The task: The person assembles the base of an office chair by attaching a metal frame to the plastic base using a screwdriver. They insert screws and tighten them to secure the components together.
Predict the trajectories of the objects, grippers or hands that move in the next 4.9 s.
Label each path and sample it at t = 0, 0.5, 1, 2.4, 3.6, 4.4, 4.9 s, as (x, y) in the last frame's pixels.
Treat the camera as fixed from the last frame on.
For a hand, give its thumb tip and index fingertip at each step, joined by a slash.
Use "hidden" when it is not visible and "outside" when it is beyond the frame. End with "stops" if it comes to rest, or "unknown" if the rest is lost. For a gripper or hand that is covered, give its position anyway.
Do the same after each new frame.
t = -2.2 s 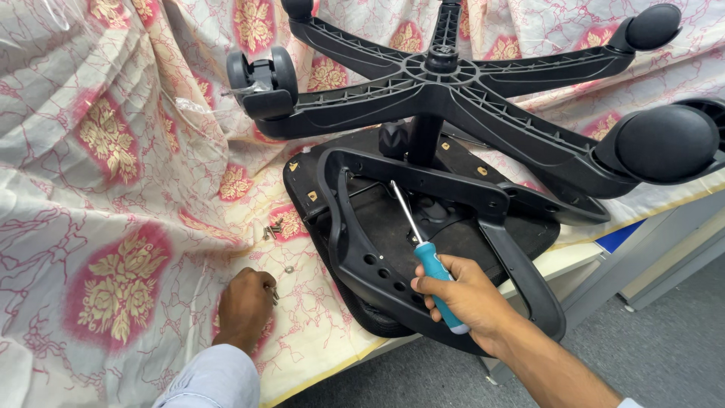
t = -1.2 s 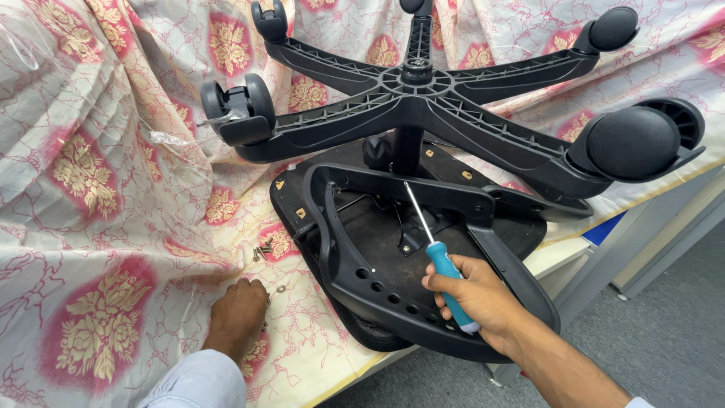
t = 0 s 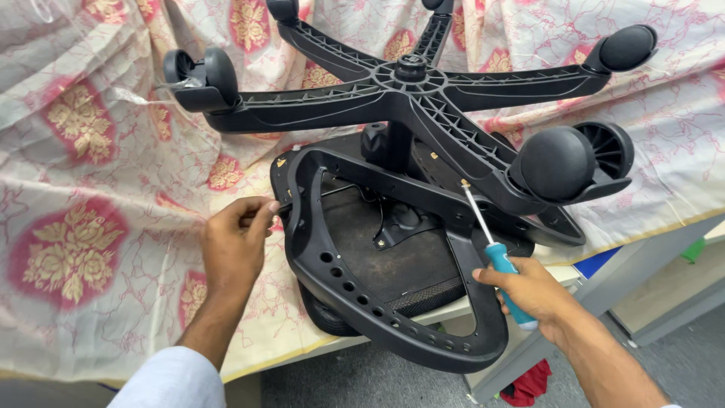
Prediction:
teal-handled screwdriver: (503, 269) (516, 319) (509, 330) (499, 349) (503, 342) stops
left hand: (274, 205)/(270, 204) (450, 296)/(445, 287) (469, 310)/(460, 305) (450, 309)/(435, 326) (482, 338)/(479, 323) (482, 332)/(470, 332) (476, 334)/(461, 328)
right hand: (474, 273)/(486, 282) (487, 323)/(483, 322) (491, 320)/(478, 328) (488, 329)/(468, 337) (485, 332)/(473, 334) (484, 329)/(471, 333) (490, 325)/(471, 333)

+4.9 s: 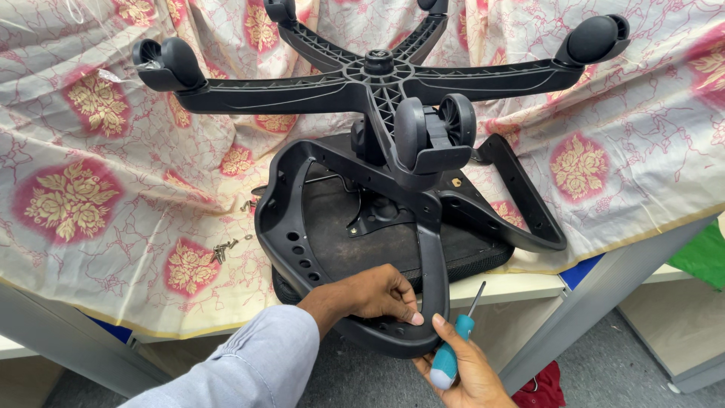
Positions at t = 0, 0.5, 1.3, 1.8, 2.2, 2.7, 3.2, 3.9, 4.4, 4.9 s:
teal-handled screwdriver: (458, 335) (459, 332) (502, 249) (476, 262) (474, 266) (470, 268) (472, 267) (467, 270) (449, 258) (435, 260)
left hand: (418, 323)/(410, 317) (418, 325)/(401, 329) (411, 338)/(403, 339) (412, 338)/(402, 340) (411, 338)/(405, 339) (411, 336)/(406, 338) (410, 337)/(407, 337) (409, 338)/(407, 337) stops
right hand: (440, 319)/(428, 326) (436, 318)/(436, 325) (520, 245)/(560, 211) (481, 251)/(500, 222) (481, 255)/(500, 225) (476, 254)/(495, 225) (481, 254)/(499, 223) (475, 258)/(493, 226) (470, 230)/(473, 176) (433, 224)/(438, 197)

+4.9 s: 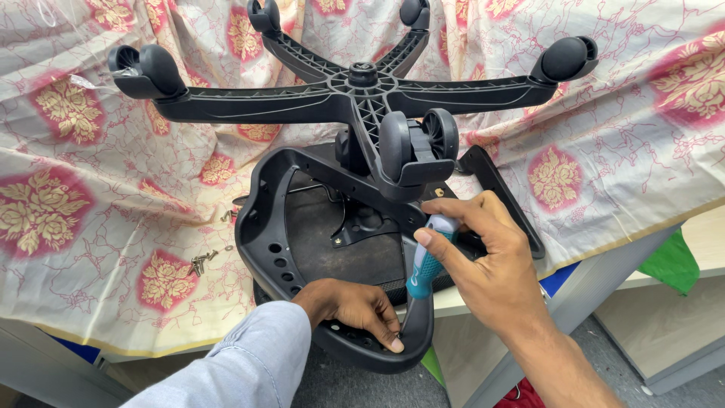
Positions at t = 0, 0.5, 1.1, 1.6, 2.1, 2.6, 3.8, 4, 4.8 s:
left hand: (396, 349)/(389, 349) (396, 349)/(390, 345) (398, 346)/(388, 347) (397, 345)/(384, 347) (398, 347)/(384, 347) (400, 350)/(386, 351) (431, 365)/(388, 356) (430, 366)/(389, 355) (422, 371)/(384, 360)
right hand: (422, 234)/(426, 207) (445, 226)/(426, 195) (428, 225)/(427, 205) (442, 228)/(436, 200) (419, 237)/(423, 217) (414, 238)/(427, 212) (432, 239)/(424, 195) (411, 242)/(416, 203) (423, 225)/(407, 201)

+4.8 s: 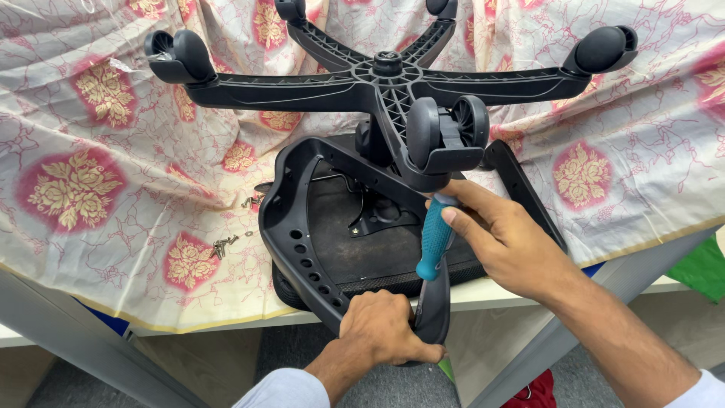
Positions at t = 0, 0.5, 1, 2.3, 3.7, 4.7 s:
teal-handled screwdriver: (432, 254) (432, 255) (433, 264) (436, 258) (430, 262) (296, 256)
left hand: (435, 359)/(397, 347) (436, 357)/(397, 347) (439, 356)/(400, 347) (439, 351)/(405, 342) (440, 351)/(405, 341) (254, 250)/(256, 244)
right hand: (444, 213)/(429, 189) (439, 226)/(419, 192) (445, 230)/(430, 215) (447, 245)/(433, 207) (423, 237)/(440, 194) (264, 269)/(280, 255)

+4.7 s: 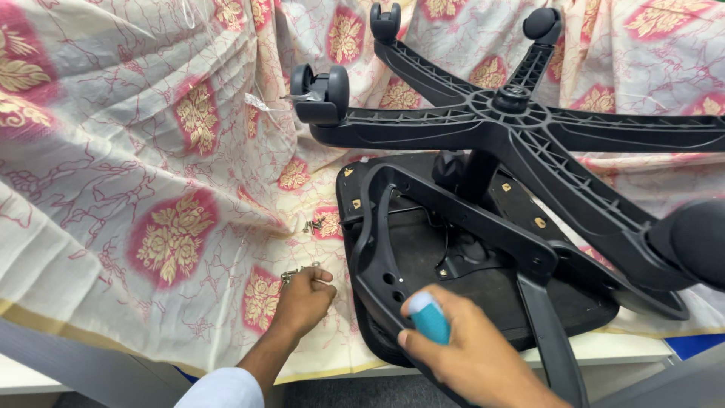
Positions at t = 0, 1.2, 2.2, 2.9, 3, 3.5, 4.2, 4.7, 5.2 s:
teal-handled screwdriver: (429, 321) outside (392, 370) (391, 370) (394, 373) (392, 374) (404, 388) (404, 404) outside
black curved chair frame with holes: (453, 289) (453, 289) (474, 265) (458, 255) (461, 256) (468, 264) (483, 278) (476, 289) (477, 291)
left hand: (332, 286)/(331, 278) (373, 288)/(367, 286) (347, 252)/(353, 257) (409, 271)/(408, 250) (403, 269)/(401, 243) (382, 281)/(358, 244) (297, 263)/(301, 246) (321, 260)/(323, 258) (327, 243)/(318, 247)
right hand: (397, 336)/(404, 315) (391, 370)/(389, 371) (423, 302)/(413, 321) (422, 310)/(414, 321) (424, 312)/(419, 320) (424, 311)/(410, 316) (429, 322)/(424, 345) (420, 341)/(417, 358) (417, 351)/(416, 358)

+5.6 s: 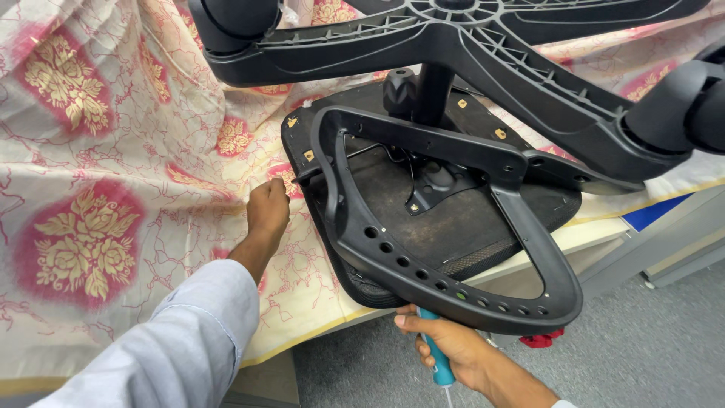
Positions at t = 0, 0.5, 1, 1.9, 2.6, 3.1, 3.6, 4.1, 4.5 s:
teal-handled screwdriver: (439, 360) (549, 373) (641, 252) hidden hidden (598, 203) (604, 204) (608, 206) (594, 209)
left hand: (277, 179)/(287, 200) (326, 158)/(320, 168) (482, 185)/(475, 178) (506, 199)/(504, 191) (498, 188)/(488, 190) (491, 204)/(481, 206) (487, 206)/(479, 209) (489, 209)/(481, 211) (495, 206)/(486, 209)
right hand: (400, 323)/(404, 321) (507, 390)/(477, 376) (589, 210)/(581, 215) (545, 200)/(530, 179) (511, 229)/(503, 210) (503, 199)/(499, 179) (513, 206)/(505, 192) (517, 200)/(513, 190) (507, 208)/(508, 194)

